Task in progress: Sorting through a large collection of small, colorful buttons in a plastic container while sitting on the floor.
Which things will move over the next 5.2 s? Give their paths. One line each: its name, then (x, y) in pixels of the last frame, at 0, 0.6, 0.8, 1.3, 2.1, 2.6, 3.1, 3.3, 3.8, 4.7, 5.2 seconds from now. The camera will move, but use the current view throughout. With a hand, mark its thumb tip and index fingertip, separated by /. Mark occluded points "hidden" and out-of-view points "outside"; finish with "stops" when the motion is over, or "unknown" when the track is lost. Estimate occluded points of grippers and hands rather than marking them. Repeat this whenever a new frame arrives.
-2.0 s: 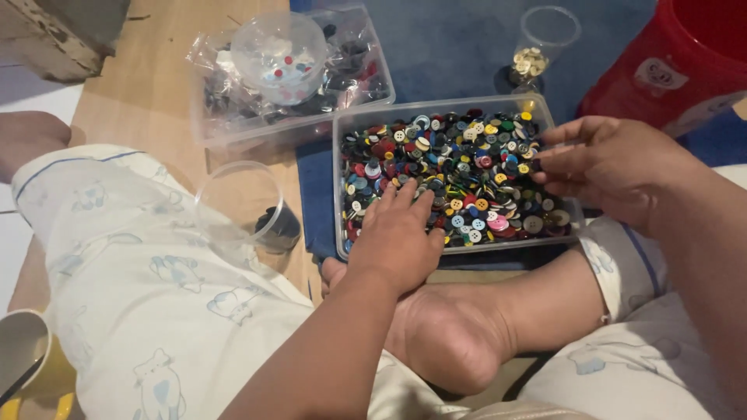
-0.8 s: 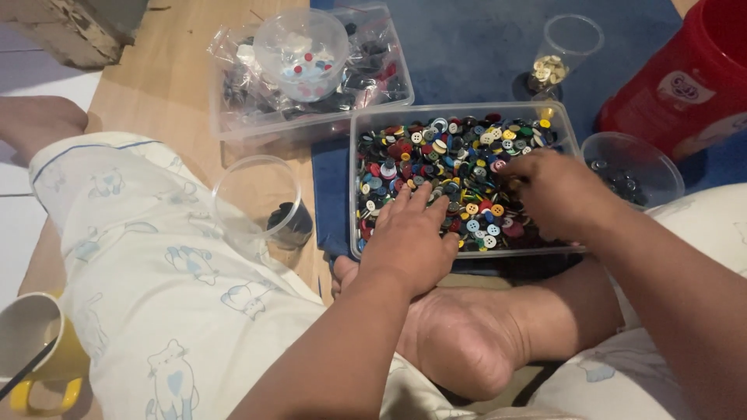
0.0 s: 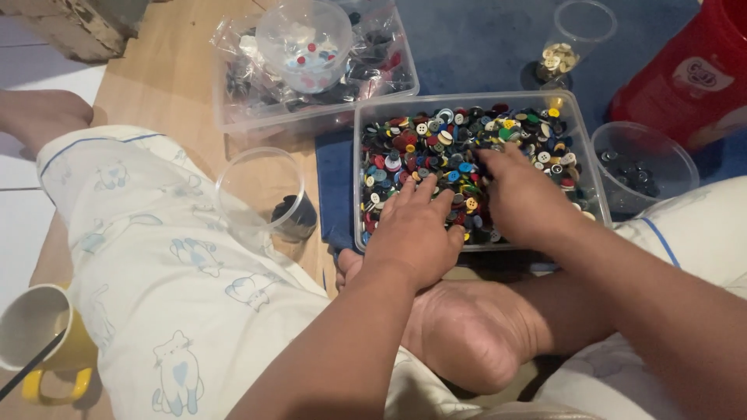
left hand: (457, 227)/(447, 194) (454, 229)/(441, 196) (454, 228)/(440, 196) (451, 231)/(441, 194) (452, 231)/(440, 195) (454, 228)/(442, 196) (440, 239)/(438, 213) (442, 234)/(438, 203) (451, 231)/(439, 198) stops
right hand: (490, 189)/(478, 152) (518, 173)/(501, 157) (560, 165)/(558, 171) (556, 177)/(542, 166) (541, 180)/(528, 156) (481, 176)/(459, 154) (456, 202)/(424, 180) (462, 195)/(436, 171) (537, 189)/(538, 188) (493, 188)/(480, 164) (542, 187)/(533, 182)

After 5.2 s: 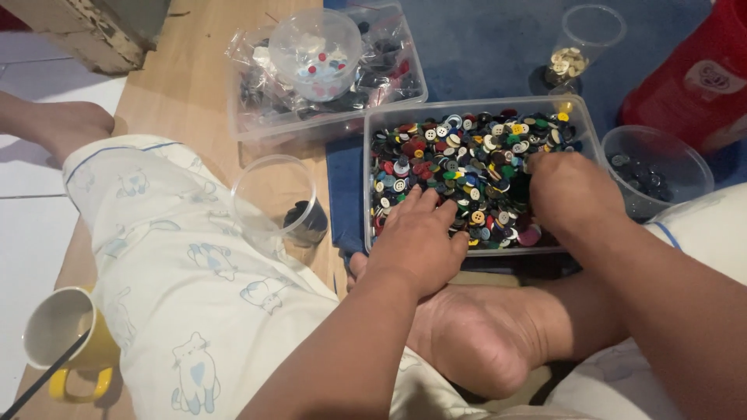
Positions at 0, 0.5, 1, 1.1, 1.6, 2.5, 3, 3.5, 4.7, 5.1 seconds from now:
left hand: (461, 237)/(448, 208) (459, 236)/(448, 207) (459, 239)/(448, 209) (459, 240)/(449, 211) (462, 238)/(450, 208) (457, 242)/(446, 211) (455, 241)/(445, 211) (458, 240)/(446, 209) (458, 238)/(445, 188) (441, 249)/(438, 161)
right hand: (551, 191)/(543, 186) (556, 159)/(551, 148) (652, 148)/(664, 132) (652, 147)/(661, 130) (508, 184)/(505, 147) (567, 164)/(566, 167) (559, 164)/(549, 166) (644, 144)/(667, 138) (486, 197)/(472, 149) (469, 206)/(456, 163)

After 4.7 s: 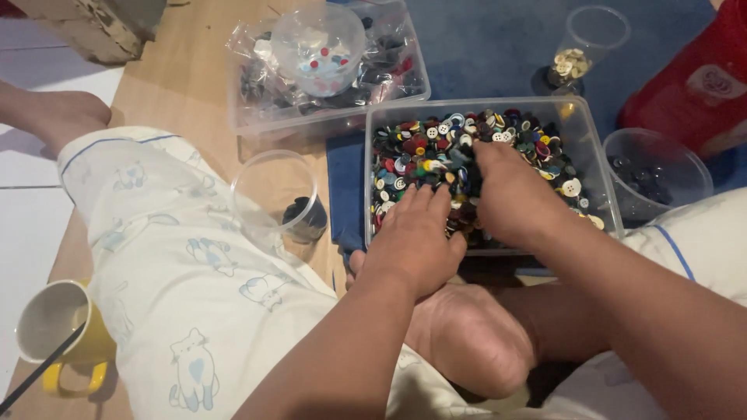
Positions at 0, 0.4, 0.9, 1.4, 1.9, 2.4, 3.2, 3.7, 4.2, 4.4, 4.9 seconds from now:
small dark button: hidden hidden hidden hidden hidden hidden hidden hidden (505, 213) (510, 212) (538, 191)
left hand: (456, 235)/(443, 185) (439, 246)/(437, 158) (457, 235)/(443, 177) (457, 237)/(445, 179) (458, 238)/(445, 178) (456, 239)/(443, 181) (457, 238)/(443, 180) (457, 239)/(443, 181) (457, 238)/(446, 180) (458, 238)/(448, 182) (476, 234)/(463, 175)
right hand: (484, 194)/(471, 147) (467, 203)/(455, 160) (557, 199)/(541, 181) (548, 180)/(550, 184) (636, 150)/(631, 137) (530, 184)/(522, 175) (526, 183)/(522, 180) (637, 151)/(643, 144) (520, 221)/(525, 223) (524, 221)/(523, 214) (555, 199)/(556, 206)

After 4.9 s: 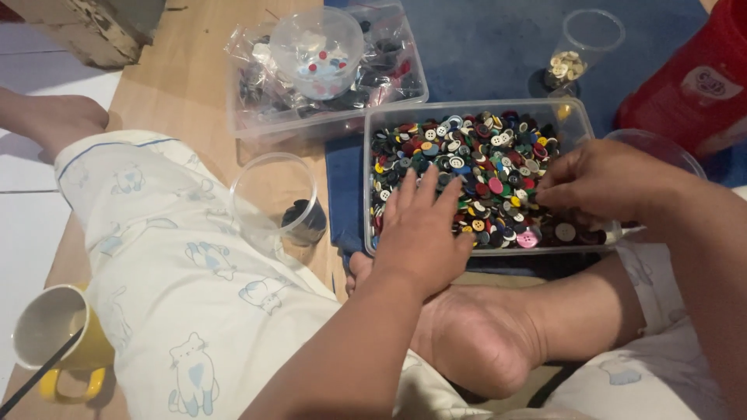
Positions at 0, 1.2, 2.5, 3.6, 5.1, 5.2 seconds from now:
left hand: (475, 236)/(461, 177) (487, 269)/(482, 209) (473, 255)/(454, 191) (436, 186)/(437, 185) (315, 178)/(313, 161) (334, 180)/(331, 162)
right hand: (552, 200)/(554, 207) (495, 205)/(490, 172) (540, 177)/(529, 165) (518, 171)/(500, 154) (487, 166)/(480, 155) (488, 159)/(488, 155)

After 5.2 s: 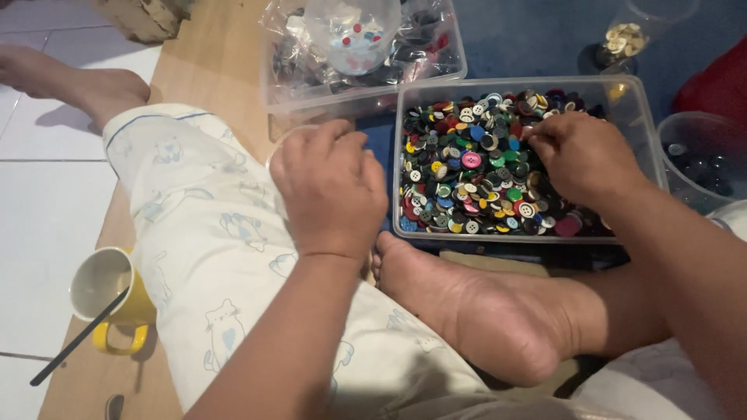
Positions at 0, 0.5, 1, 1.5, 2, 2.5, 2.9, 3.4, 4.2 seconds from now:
small dark button: (524, 139) (498, 127) hidden hidden hidden hidden hidden hidden hidden
left hand: (374, 159)/(372, 141) (502, 139)/(495, 141) (334, 164)/(336, 175) (355, 159)/(351, 145) (482, 220)/(470, 179) (475, 213)/(467, 176) (474, 213)/(466, 176) (474, 215)/(465, 177) (542, 141)/(531, 150)
right hand: (535, 143)/(534, 139) (515, 133)/(508, 139) (540, 149)/(534, 145) (544, 149)/(538, 139) (542, 184)/(530, 172) (522, 178)/(507, 139) (552, 161)/(524, 144) (569, 149)/(569, 147) (562, 126)/(551, 121)

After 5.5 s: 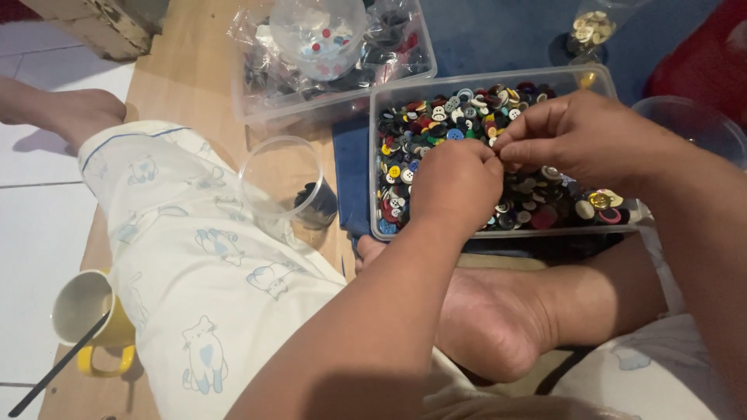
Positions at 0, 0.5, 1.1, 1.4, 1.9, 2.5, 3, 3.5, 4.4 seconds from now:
left hand: (493, 169)/(494, 177) (471, 208)/(468, 191) (484, 219)/(473, 185) (488, 222)/(477, 185) (485, 222)/(477, 181) (473, 227)/(473, 179) (484, 223)/(471, 177) stops
right hand: (516, 159)/(506, 160) (684, 115)/(696, 117) (544, 160)/(541, 135) (514, 159)/(493, 136) (500, 167)/(467, 166) (481, 184)/(457, 165) (536, 143)/(523, 127) (553, 145)/(549, 136) (561, 151)/(553, 136)

